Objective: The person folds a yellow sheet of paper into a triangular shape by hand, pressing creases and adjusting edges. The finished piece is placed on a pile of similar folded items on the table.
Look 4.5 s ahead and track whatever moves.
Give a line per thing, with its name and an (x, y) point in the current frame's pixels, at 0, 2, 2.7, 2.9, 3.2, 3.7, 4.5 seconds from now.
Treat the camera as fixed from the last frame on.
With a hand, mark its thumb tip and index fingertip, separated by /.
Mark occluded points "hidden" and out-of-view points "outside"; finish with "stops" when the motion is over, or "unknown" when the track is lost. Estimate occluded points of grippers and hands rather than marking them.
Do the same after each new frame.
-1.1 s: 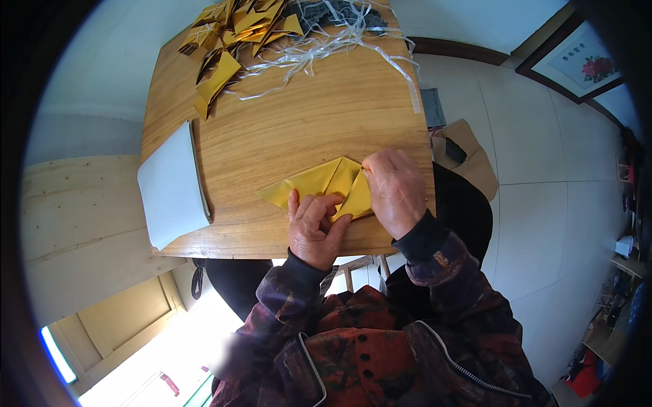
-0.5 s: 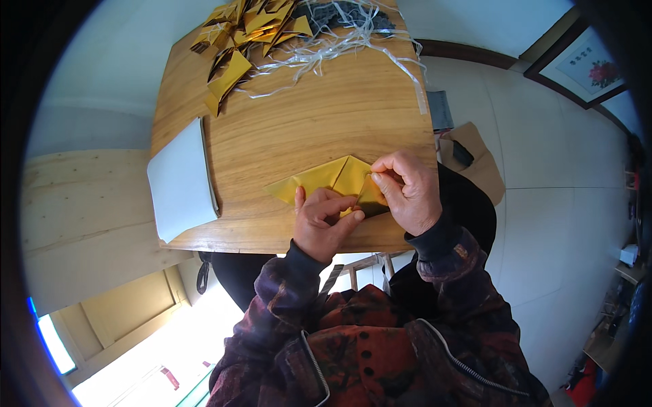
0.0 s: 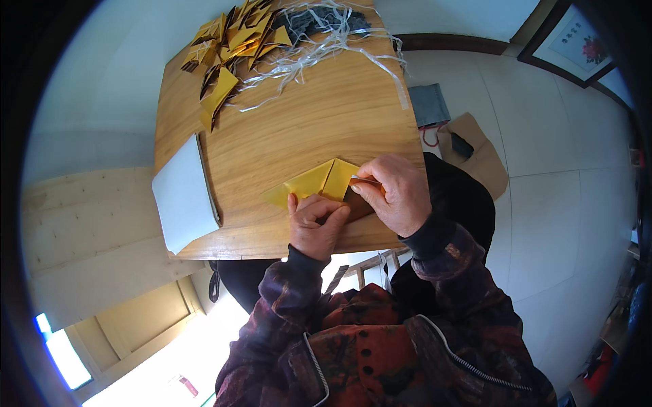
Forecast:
gold paper sheet: (331, 182) (330, 183) (324, 181) (338, 186) (342, 186) (342, 182) (346, 189)
left hand: (348, 210)/(345, 214) (347, 212)/(347, 204) (339, 205)/(337, 206) (335, 205)/(334, 207) (332, 201)/(332, 202) (335, 206)/(336, 203) (351, 240)/(352, 235)
right hand: (355, 185)/(366, 179) (361, 188)/(367, 186) (354, 200)/(354, 186) (380, 228)/(383, 217) (415, 198)/(419, 190) (413, 201)/(416, 196) (408, 207)/(414, 203)

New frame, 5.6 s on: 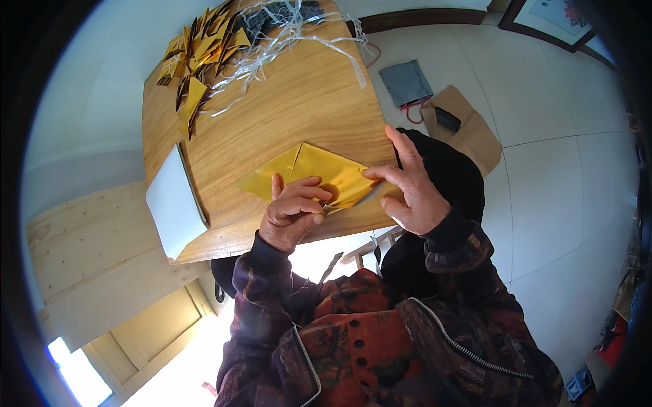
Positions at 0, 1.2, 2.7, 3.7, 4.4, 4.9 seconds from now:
left hand: (326, 220)/(323, 218) (311, 182)/(309, 188) (308, 182)/(304, 185) (309, 182)/(305, 185) (314, 182)/(309, 188) (315, 179)/(310, 185)
right hand: (390, 196)/(372, 175) (386, 182)/(394, 180) (328, 251)/(320, 197) (330, 243)/(325, 196) (337, 229)/(329, 197) (339, 229)/(329, 194)

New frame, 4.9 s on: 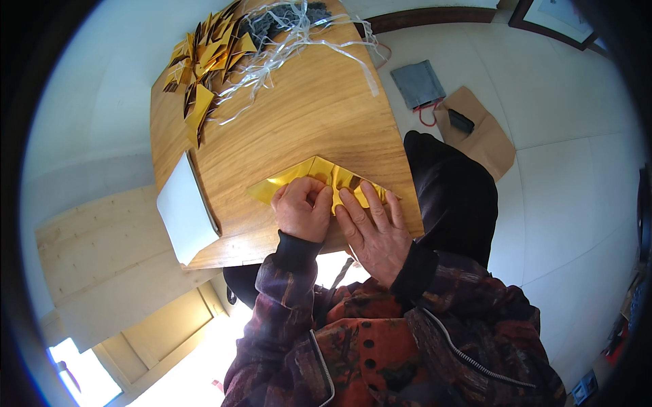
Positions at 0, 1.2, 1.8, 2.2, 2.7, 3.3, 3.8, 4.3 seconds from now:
gold paper sheet: (326, 179) (334, 167) (322, 174) (323, 174) (326, 173) (323, 170) (324, 177) (324, 181)
left hand: (327, 189)/(322, 195) (329, 172)/(331, 173) (344, 219)/(337, 191) (346, 224)/(335, 195) (350, 219)/(345, 188) (356, 221)/(341, 184) (352, 239)/(335, 195) (345, 248)/(312, 208)
right hand: (352, 240)/(342, 205) (362, 215)/(341, 188) (363, 224)/(346, 189) (358, 232)/(346, 186) (352, 233)/(351, 184) (356, 228)/(352, 185) (358, 229)/(349, 186) (357, 217)/(350, 185)

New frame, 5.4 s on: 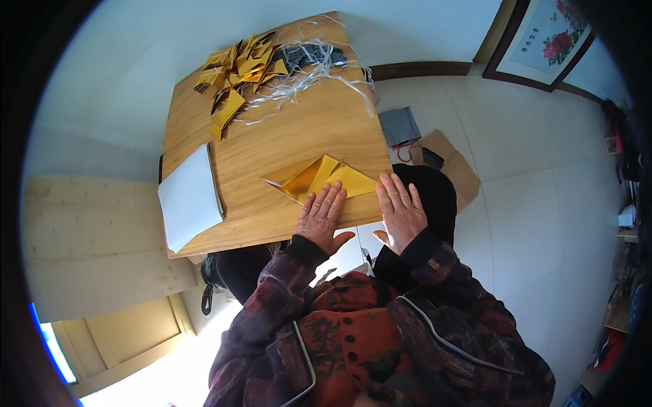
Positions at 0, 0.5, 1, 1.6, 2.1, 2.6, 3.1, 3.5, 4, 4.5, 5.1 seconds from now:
gold paper sheet: (325, 178) (323, 177) (322, 179) (325, 179) (323, 186) (322, 201) (327, 206) (325, 199) stops
left hand: (351, 235)/(342, 190) (357, 231)/(346, 190) (330, 215)/(334, 196) (300, 170)/(297, 156) (298, 176)/(299, 167) (311, 226)/(311, 220) (319, 236)/(321, 227) (309, 220)/(313, 214) (311, 202)/(310, 194) stops
right hand: (377, 232)/(380, 183) (334, 214)/(334, 179) (348, 188)/(341, 169) (350, 191)/(342, 165) (346, 182)/(343, 155) (347, 192)/(346, 191) (354, 210)/(349, 203) (354, 226)/(343, 202) (356, 228)/(343, 198) (356, 231)/(343, 197) (351, 237)/(339, 198)

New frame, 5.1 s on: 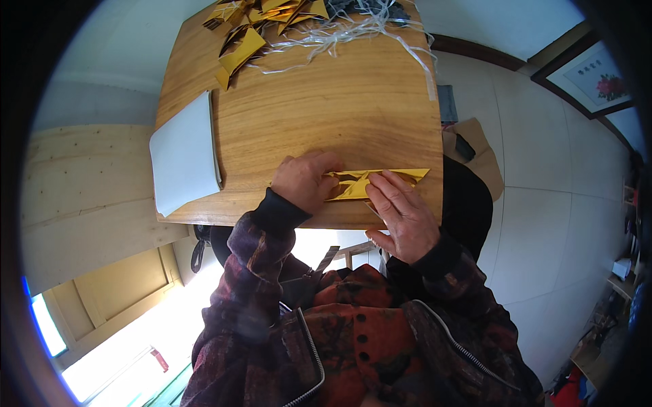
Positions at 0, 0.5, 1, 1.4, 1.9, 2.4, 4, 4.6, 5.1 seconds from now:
gold paper sheet: (352, 185) (350, 182) (349, 181) (352, 178) (354, 173) (355, 174) (349, 170) (339, 172) (355, 171)
left hand: (333, 182)/(336, 172) (335, 179)/(337, 167) (337, 176)/(337, 166) (341, 179)/(344, 169) (346, 192)/(348, 174) (362, 208)/(349, 173) (367, 216)/(359, 170) (308, 196)/(286, 164) (349, 210)/(332, 171)
right hand: (372, 234)/(370, 188) (366, 232)/(362, 183) (368, 226)/(362, 181) (368, 222)/(363, 179) (368, 218)/(363, 175) (367, 217)/(361, 175) (357, 230)/(353, 170) unknown

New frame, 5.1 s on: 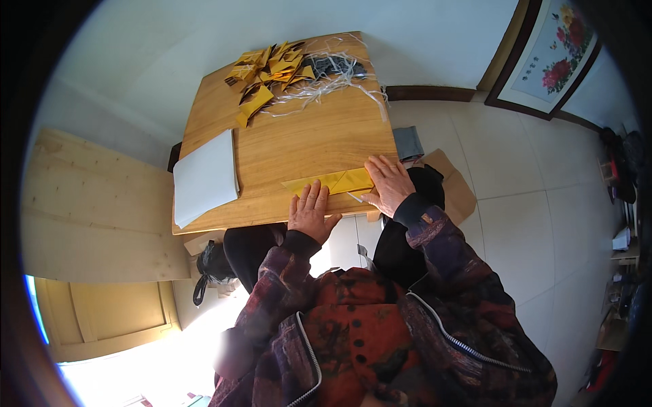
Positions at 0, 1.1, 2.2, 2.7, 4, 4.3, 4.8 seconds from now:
left hand: (338, 216)/(323, 187) (336, 199)/(341, 173) (339, 211)/(344, 174) (330, 208)/(344, 174) (331, 205)/(343, 175) (328, 205)/(343, 176) (331, 200)/(339, 177)
right hand: (361, 199)/(367, 164) (371, 221)/(365, 211) (363, 213)/(360, 205) (354, 190)/(362, 192) (359, 189)/(362, 189) (358, 186)/(362, 183) (357, 187)/(364, 183)

